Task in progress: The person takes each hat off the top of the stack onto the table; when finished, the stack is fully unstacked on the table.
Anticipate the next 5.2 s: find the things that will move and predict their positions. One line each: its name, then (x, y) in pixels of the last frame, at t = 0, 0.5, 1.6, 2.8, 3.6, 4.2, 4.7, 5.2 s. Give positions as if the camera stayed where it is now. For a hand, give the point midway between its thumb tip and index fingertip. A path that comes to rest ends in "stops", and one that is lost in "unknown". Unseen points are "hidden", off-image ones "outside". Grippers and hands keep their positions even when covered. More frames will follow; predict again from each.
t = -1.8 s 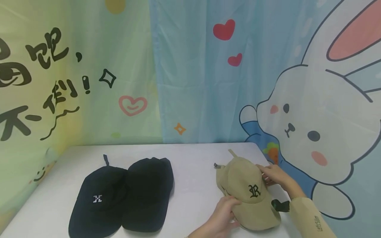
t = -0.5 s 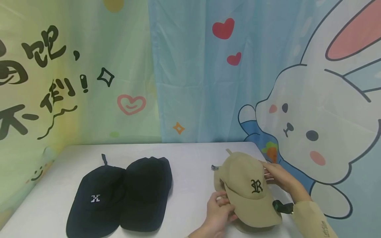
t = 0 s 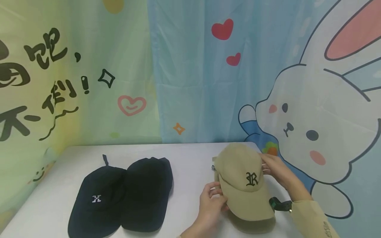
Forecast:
beige cap with black R logo: (244, 180) (225, 168) (198, 181) (198, 186) (197, 188) stops
left hand: (227, 188) (207, 174) (181, 184) (182, 191) (182, 193) (183, 195) stops
right hand: (258, 153) (242, 143) (221, 157) (220, 165) (219, 166) (218, 167) (217, 168) (216, 169)

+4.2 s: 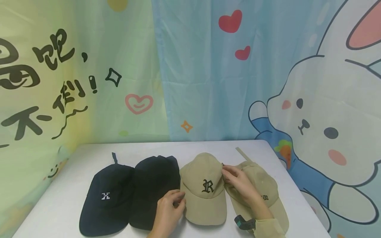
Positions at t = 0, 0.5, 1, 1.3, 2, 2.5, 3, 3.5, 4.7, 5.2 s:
beige cap with COLORADO lettering: (260, 192) (260, 192) (260, 192) (260, 192) (260, 192) (260, 192) (260, 192) (260, 192) (254, 198) (256, 198)
left hand: (190, 194) (190, 195) (190, 196) (191, 196) (191, 197) (191, 196) (195, 194) (250, 214) (253, 225) unknown
right hand: (227, 166) (225, 167) (224, 169) (223, 169) (224, 170) (224, 170) (228, 166) (266, 155) (268, 169) (269, 171)

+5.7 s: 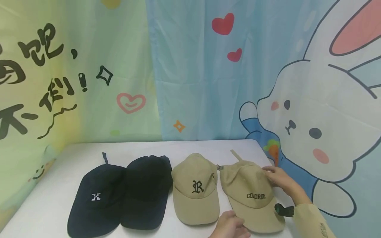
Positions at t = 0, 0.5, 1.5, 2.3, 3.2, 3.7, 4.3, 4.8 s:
beige cap with COLORADO lettering: (251, 194) (256, 188) (251, 184) (246, 187) (245, 189) stops
left hand: (245, 215) (243, 207) (240, 202) (234, 200) (236, 204) (239, 210) stops
right hand: (265, 169) (270, 159) (267, 158) (263, 164) (260, 165) (259, 167) stops

